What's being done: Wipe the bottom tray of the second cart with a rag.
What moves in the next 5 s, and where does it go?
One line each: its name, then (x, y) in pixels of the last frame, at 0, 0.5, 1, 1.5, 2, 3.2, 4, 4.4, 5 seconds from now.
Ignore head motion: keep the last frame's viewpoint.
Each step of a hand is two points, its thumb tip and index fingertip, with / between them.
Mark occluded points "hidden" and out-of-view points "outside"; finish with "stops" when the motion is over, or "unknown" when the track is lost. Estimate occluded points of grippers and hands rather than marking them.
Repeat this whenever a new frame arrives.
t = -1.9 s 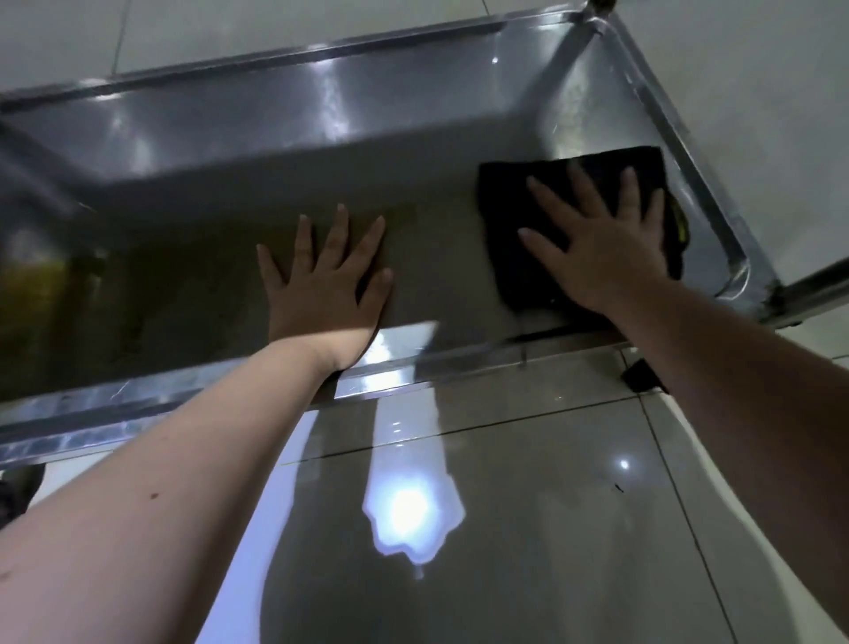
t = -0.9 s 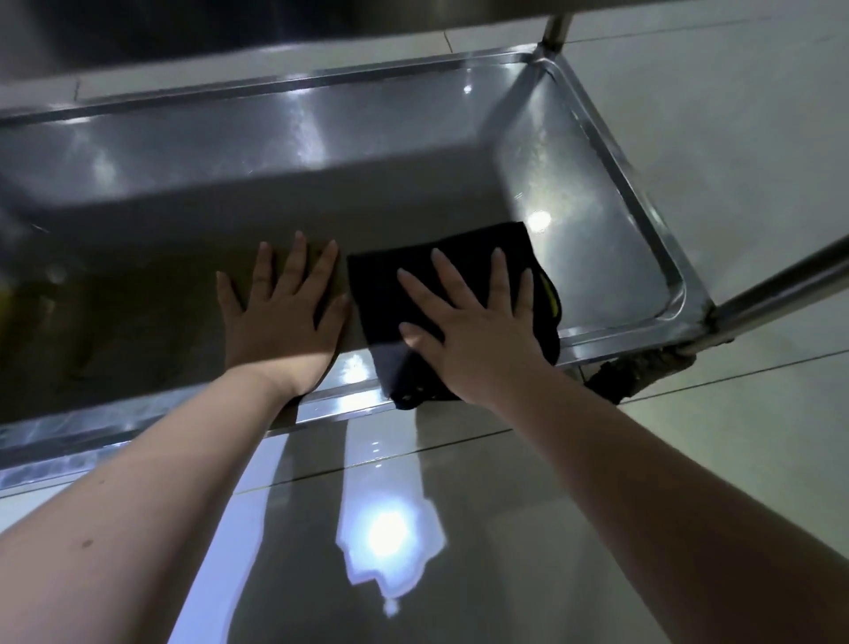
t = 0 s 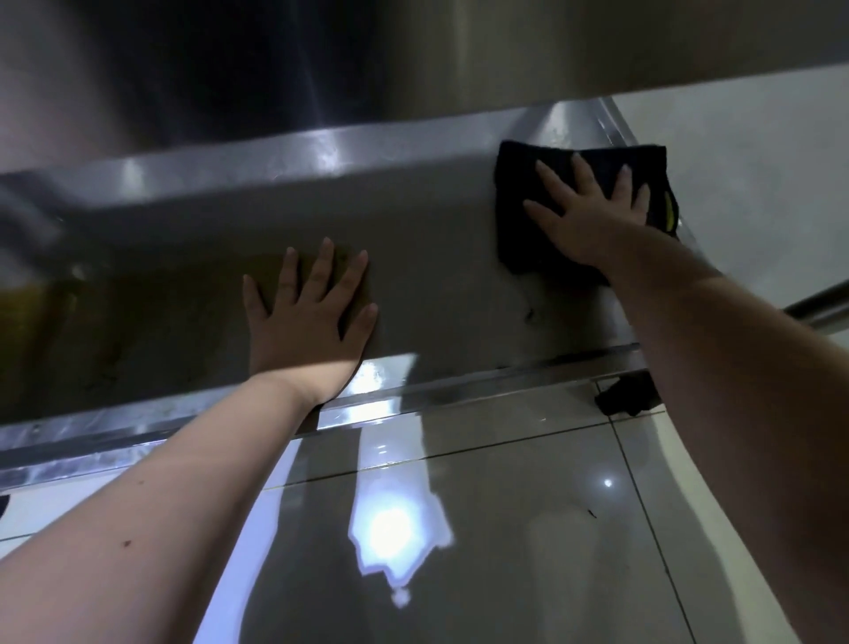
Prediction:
dark rag with yellow edge: (584, 212) (506, 356) (470, 254) (450, 195) (489, 327) (577, 181) (509, 320) (408, 294) (326, 313)
left hand: (369, 303)/(361, 248) (366, 301)/(357, 247) (357, 295)/(349, 242) (358, 299)/(345, 245) (360, 299)/(345, 245) (355, 298)/(350, 246) (226, 319)/(228, 266) (199, 345)/(198, 291) (378, 291)/(359, 241)
right hand: (524, 204)/(540, 165) (446, 369)/(455, 301) (416, 257)/(424, 210) (390, 199)/(403, 159) (442, 346)/(437, 284) (517, 182)/(530, 147) (458, 334)/(461, 275) (341, 295)/(358, 244) (428, 284)/(429, 241)

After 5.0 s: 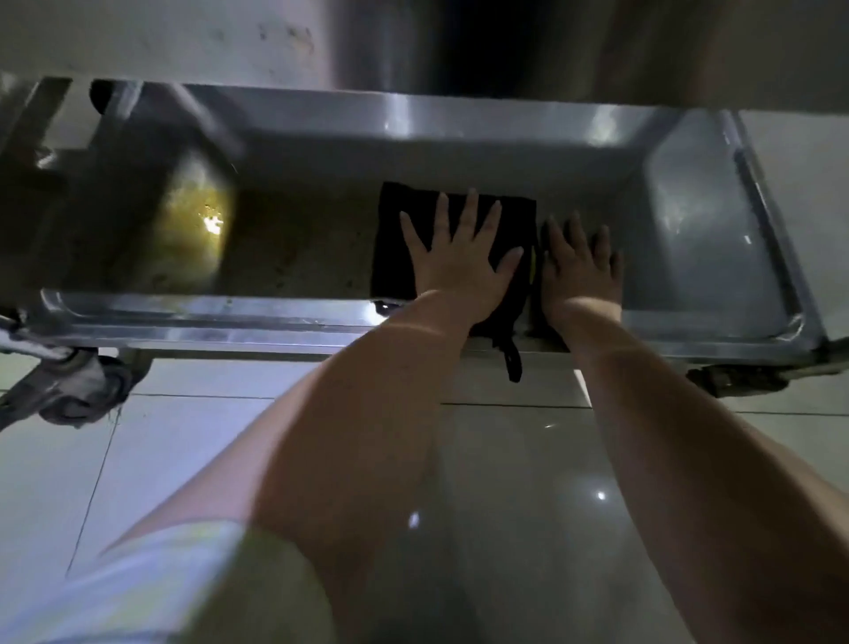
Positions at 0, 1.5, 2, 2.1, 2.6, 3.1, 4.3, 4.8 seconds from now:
dark rag with yellow edge: (454, 260) (360, 289) (355, 290) (311, 283) (303, 289) (301, 294) (234, 304) (135, 302)
left hand: (507, 249)/(496, 204) (426, 305)/(412, 242) (426, 302)/(407, 236) (379, 293)/(363, 231) (368, 300)/(354, 238) (360, 307)/(347, 247) (304, 315)/(289, 256) (206, 307)/(189, 248)
right hand: (547, 252)/(552, 216) (514, 259)/(526, 220) (513, 260)/(526, 221) (516, 261)/(528, 222) (401, 249)/(402, 210) (385, 256)/(389, 211) (348, 280)/(345, 226) (336, 288)/(341, 234)

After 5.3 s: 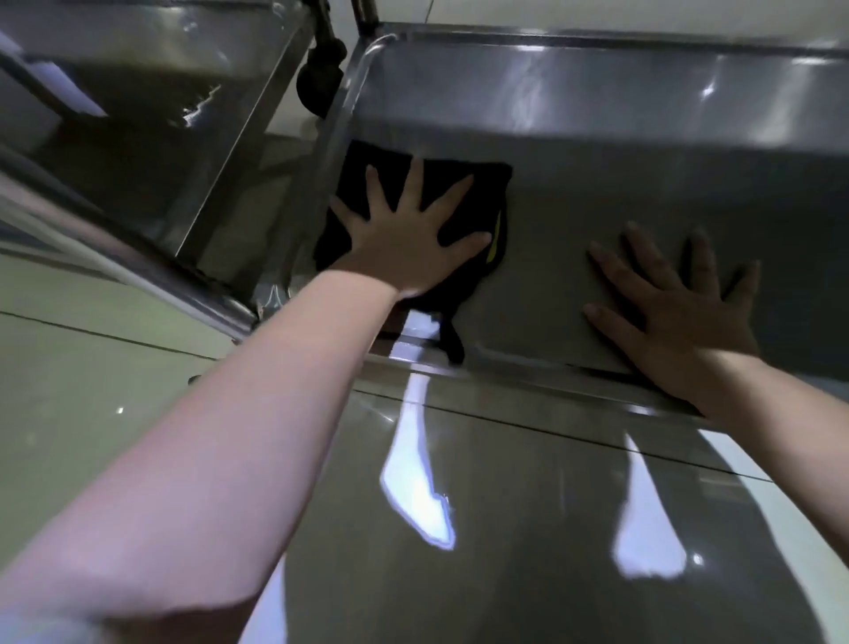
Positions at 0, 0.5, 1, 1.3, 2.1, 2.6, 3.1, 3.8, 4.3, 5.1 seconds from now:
dark rag with yellow edge: (417, 228) (441, 181) (465, 312) (470, 310) (580, 295) (606, 175) (595, 318) (781, 211) (800, 342) outside
left hand: (486, 234)/(464, 178) (515, 177)/(485, 127) (538, 336)/(522, 262) (545, 332)/(531, 259) (659, 334)/(646, 256) (701, 178)/(663, 130) (677, 337)/(667, 265) outside outside (761, 278)/(744, 211)
right hand: (592, 306)/(597, 242) (584, 304)/(594, 242) (591, 307)/(605, 236) (708, 306)/(728, 239) (705, 296)/(731, 230) (709, 295)/(734, 230) (841, 308)/outside outside outside outside

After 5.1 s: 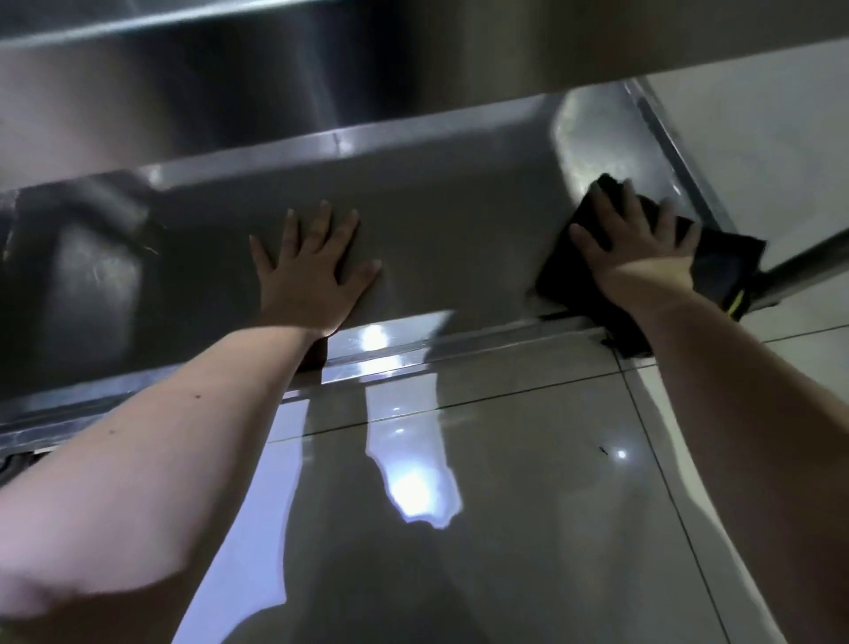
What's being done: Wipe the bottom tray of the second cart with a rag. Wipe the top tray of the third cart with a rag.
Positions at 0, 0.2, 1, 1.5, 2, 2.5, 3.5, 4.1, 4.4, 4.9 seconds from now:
dark rag with yellow edge: (646, 266) (566, 275) (465, 311) (450, 316) outside hidden hidden hidden hidden hidden
left hand: (375, 259)/(354, 210) (375, 253)/(351, 207) (370, 257)/(354, 224) (405, 265)/(401, 248) outside unknown
right hand: (572, 232)/(593, 190) (486, 245)/(501, 200) (390, 307)/(386, 251) (510, 284)/(521, 264) (140, 358)/(141, 313) unknown

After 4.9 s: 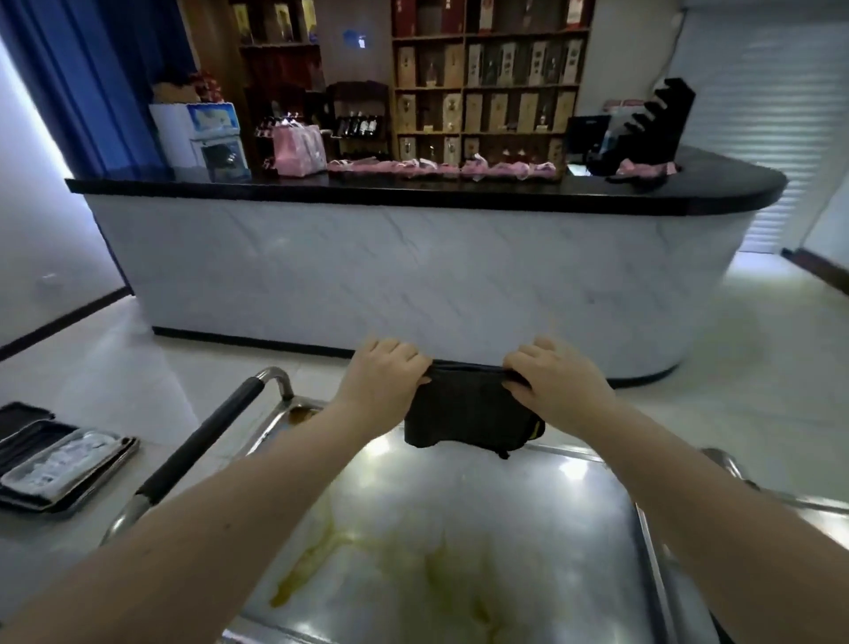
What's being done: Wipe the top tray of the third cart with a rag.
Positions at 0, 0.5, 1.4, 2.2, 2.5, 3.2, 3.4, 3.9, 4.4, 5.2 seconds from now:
dark rag with yellow edge: (471, 405) (510, 490) outside (510, 614) outside (567, 580) (573, 487) (532, 530) (534, 612) (522, 569)
left hand: (418, 378)/(415, 373) (466, 457)/(471, 451) (472, 539)/(475, 511) (471, 524)/(480, 500) (473, 526)/(481, 502) (474, 526)/(482, 500) (474, 525)/(482, 498) (469, 521)/(474, 491) (467, 519)/(468, 488) (465, 515)/(465, 485)
right hand: (502, 373)/(506, 367) (557, 493)/(558, 481) outside/(591, 605) (469, 605)/(488, 567) (595, 624)/(618, 597) (533, 563)/(550, 534) (538, 471)/(557, 457) (500, 516)/(516, 492) (496, 596)/(511, 565) (483, 557)/(496, 527)

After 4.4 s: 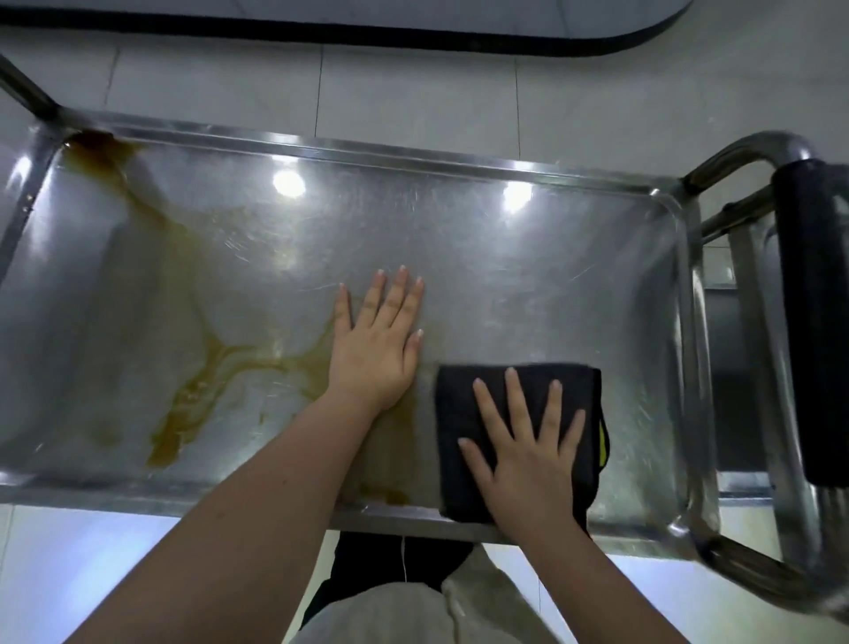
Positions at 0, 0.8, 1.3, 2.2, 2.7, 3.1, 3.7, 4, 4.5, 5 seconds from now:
dark rag with yellow edge: (519, 445) (501, 391) (506, 440) (603, 266) (590, 451) (634, 253) (611, 237) (524, 375) (472, 457) (647, 476)
left hand: (415, 329)/(412, 280) (412, 324)/(406, 275) (411, 322)/(407, 274) (441, 337)/(422, 274) (443, 340)/(422, 275) (441, 337)/(421, 273) (439, 336)/(420, 274) (413, 320)/(418, 274) (414, 321)/(417, 277) (289, 318)/(300, 271)
right hand: (465, 433)/(483, 382) (444, 385)/(461, 334) (451, 431)/(470, 379) (553, 249)/(574, 211) (532, 441)/(546, 387) (581, 246)/(600, 207) (558, 222)/(580, 186) (465, 372)/(484, 320) (413, 465)/(431, 404) (591, 450)/(626, 405)

